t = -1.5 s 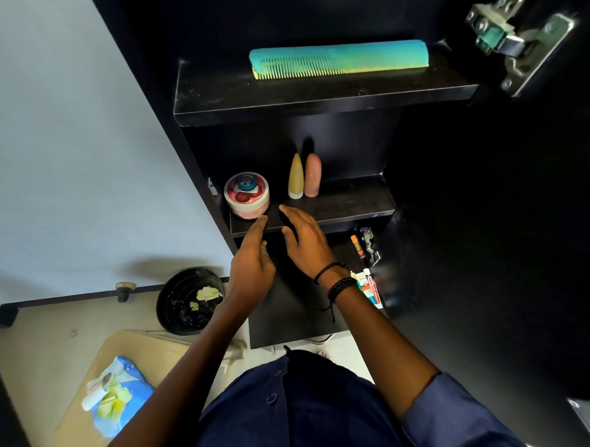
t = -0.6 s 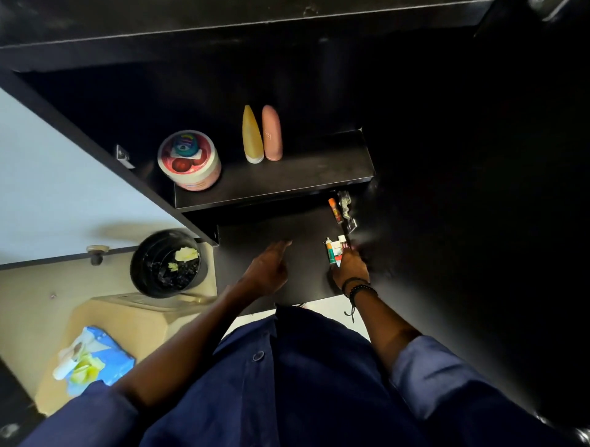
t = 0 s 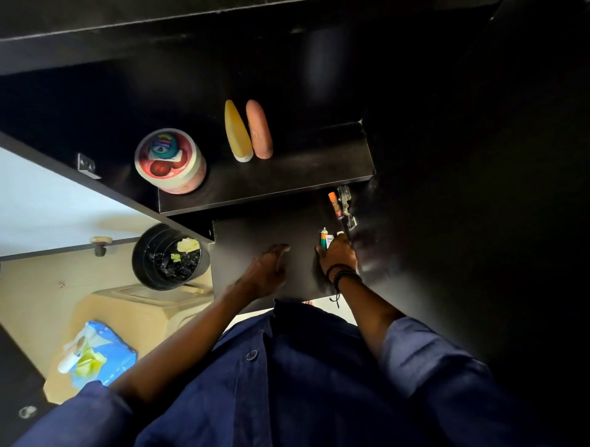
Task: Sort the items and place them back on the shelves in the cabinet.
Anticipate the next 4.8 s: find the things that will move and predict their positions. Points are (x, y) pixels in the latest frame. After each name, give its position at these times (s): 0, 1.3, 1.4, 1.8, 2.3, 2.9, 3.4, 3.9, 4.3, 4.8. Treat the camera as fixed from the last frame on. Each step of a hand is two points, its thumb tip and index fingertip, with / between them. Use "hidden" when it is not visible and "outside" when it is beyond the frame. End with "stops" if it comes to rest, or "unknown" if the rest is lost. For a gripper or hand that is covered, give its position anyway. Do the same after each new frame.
white tube with teal cap: (329, 241) (248, 254) (240, 232) (45, 41) outside outside stops
small green and orange tube: (324, 240) (199, 256) (164, 245) outside outside outside outside outside outside outside
left hand: (284, 265)/(287, 242) (206, 245)/(207, 227) (173, 236)/(168, 210) outside unknown
right hand: (319, 247)/(339, 238) (226, 257)/(230, 238) (216, 243)/(226, 215) (42, 45)/(70, 1) outside outside outside outside (153, 49)/outside (305, 232)/(319, 207)

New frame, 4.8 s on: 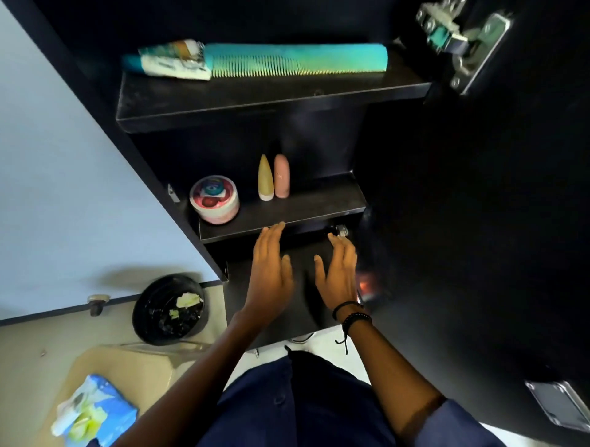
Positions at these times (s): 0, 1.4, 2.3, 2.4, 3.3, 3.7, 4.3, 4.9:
red and white tube: hidden (303, 268) (266, 290) (265, 294) (256, 271) (231, 235) (188, 76) (191, 83)
small bottle with orange cap: (336, 248) (336, 248) (319, 272) (305, 274) (295, 265) (286, 212) (277, 83) (249, 40)
left hand: (285, 257)/(278, 225) (300, 268)/(299, 271) (265, 292)/(259, 296) (265, 293)/(259, 299) (257, 270)/(259, 261) (236, 232)/(240, 213) (186, 111)/(182, 71) (178, 73)/(173, 15)
right hand: (319, 258)/(329, 238) (314, 268)/(312, 269) (315, 279)/(319, 279) (303, 285)/(308, 288) (283, 257)/(274, 262) (250, 205)/(247, 187) (233, 90)/(231, 69) (218, 49)/(221, 43)

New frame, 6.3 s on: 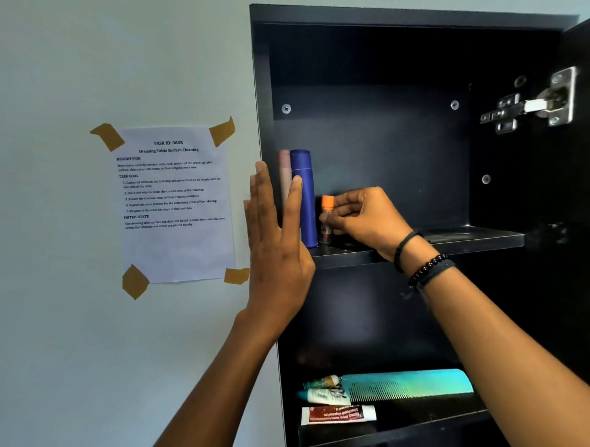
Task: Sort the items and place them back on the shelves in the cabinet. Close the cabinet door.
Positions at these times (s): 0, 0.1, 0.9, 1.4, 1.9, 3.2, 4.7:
black mirrored cabinet door: (564, 230) (564, 230) (564, 230) (564, 230) (564, 230) outside outside
left hand: (295, 227)/(289, 173) (295, 228)/(291, 174) (297, 229)/(294, 179) (293, 244)/(296, 185) (307, 388)/(309, 327) unknown
right hand: (319, 218)/(324, 209) (320, 221)/(323, 209) (318, 226)/(327, 213) (324, 214)/(342, 203) (362, 380)/(375, 335) unknown

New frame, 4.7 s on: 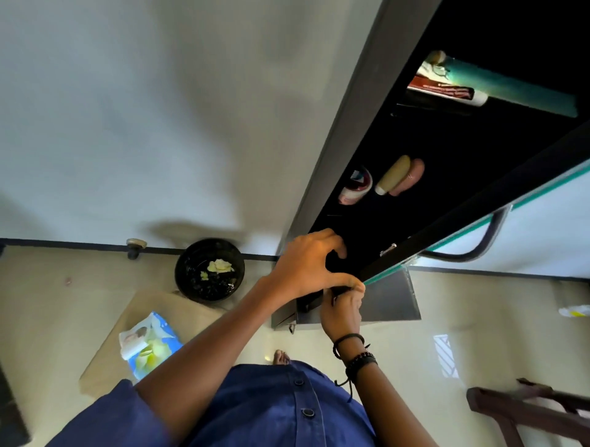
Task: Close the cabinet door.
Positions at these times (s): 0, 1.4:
black mirrored cabinet door: (493, 198) (446, 114)
left hand: (364, 284)/(343, 257) (311, 182)/(291, 185)
right hand: (330, 291)/(345, 291) (290, 228)/(295, 247)

